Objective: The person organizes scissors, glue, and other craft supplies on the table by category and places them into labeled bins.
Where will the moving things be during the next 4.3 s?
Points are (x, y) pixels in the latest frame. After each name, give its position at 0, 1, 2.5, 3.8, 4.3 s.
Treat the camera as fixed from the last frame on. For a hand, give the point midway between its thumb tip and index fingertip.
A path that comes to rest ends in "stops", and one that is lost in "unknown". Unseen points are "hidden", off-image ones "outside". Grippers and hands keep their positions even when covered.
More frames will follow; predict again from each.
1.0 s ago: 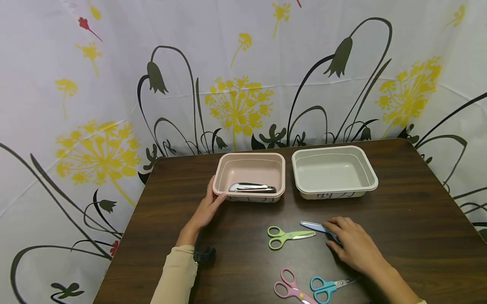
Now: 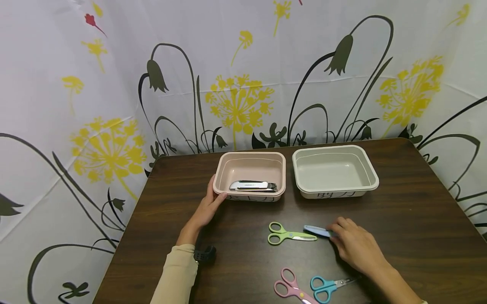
light blue scissors: (326, 233) (330, 198) (325, 183) stops
right hand: (318, 232) (322, 198) (317, 181) (319, 176) (322, 175)

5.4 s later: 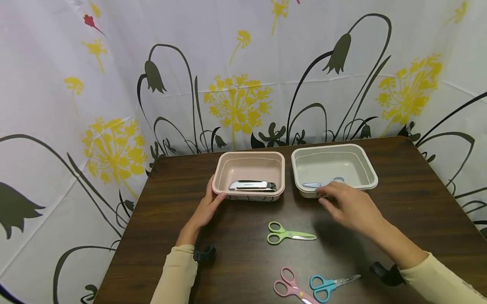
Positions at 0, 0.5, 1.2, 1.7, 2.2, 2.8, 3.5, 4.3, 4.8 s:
pink scissors: (297, 291) (297, 291) (295, 288) (291, 295) (293, 288) (295, 279) (318, 207) (323, 179) (324, 180)
right hand: (307, 196) (288, 269) (286, 293) (283, 300) outside (288, 284) (310, 210) (315, 182) (315, 182)

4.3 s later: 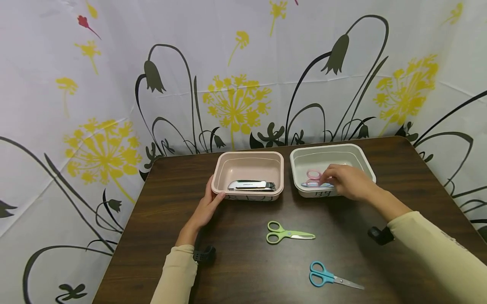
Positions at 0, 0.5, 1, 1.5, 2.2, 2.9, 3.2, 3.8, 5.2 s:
green scissors: (288, 234) (288, 234) (288, 234) (288, 234) (288, 234) (288, 234) (288, 234) (287, 234) (286, 254)
right hand: (314, 182) (314, 182) (313, 182) (311, 181) (309, 180) (305, 170) (299, 176) (278, 233) (284, 249)

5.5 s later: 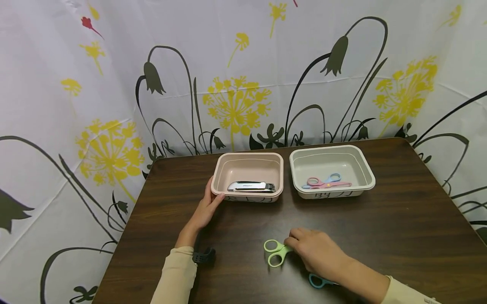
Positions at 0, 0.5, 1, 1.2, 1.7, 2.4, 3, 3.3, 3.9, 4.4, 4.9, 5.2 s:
green scissors: (286, 249) (305, 210) (321, 183) (324, 180) (324, 184) stops
right hand: (285, 244) (299, 208) (314, 184) (316, 180) (317, 179) (315, 180) (316, 183) (316, 184) (310, 223) (316, 278) (322, 286) (321, 282)

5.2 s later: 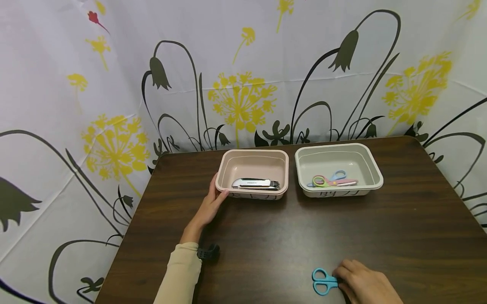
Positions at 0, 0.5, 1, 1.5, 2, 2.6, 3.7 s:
teal scissors: (338, 283) (336, 279) (353, 237) (350, 186) (344, 176) (342, 176) (339, 180)
right hand: (324, 282) (322, 279) (340, 238) (336, 186) (332, 177) (329, 177) (330, 171)

